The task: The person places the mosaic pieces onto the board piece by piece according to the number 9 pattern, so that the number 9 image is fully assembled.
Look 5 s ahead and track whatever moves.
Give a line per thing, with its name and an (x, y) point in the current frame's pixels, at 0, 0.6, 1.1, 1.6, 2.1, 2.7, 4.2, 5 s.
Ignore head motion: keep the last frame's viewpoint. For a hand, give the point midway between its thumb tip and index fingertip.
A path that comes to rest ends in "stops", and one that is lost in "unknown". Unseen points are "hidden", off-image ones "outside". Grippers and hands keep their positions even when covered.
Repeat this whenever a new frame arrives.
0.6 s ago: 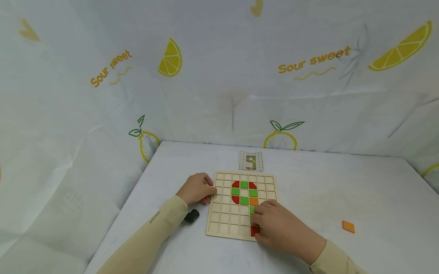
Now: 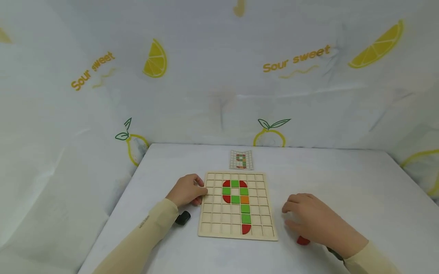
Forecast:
orange square mosaic tile: (335, 218) (336, 218) (336, 219) (323, 213) (289, 202) (255, 208) (237, 227) (236, 228)
right hand: (291, 224) (342, 222) (342, 224) (330, 218) (296, 207) (261, 213) (245, 232) (245, 231)

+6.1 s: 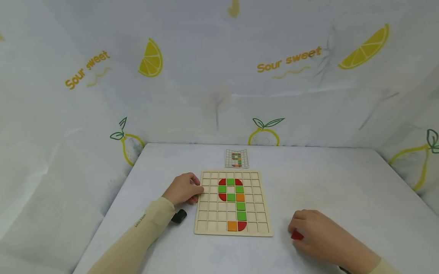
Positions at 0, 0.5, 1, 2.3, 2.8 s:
red quarter-circle mosaic tile: (297, 235) (300, 235) (285, 221) (221, 223) hidden
right hand: (298, 241) (307, 243) (292, 229) (230, 225) unknown

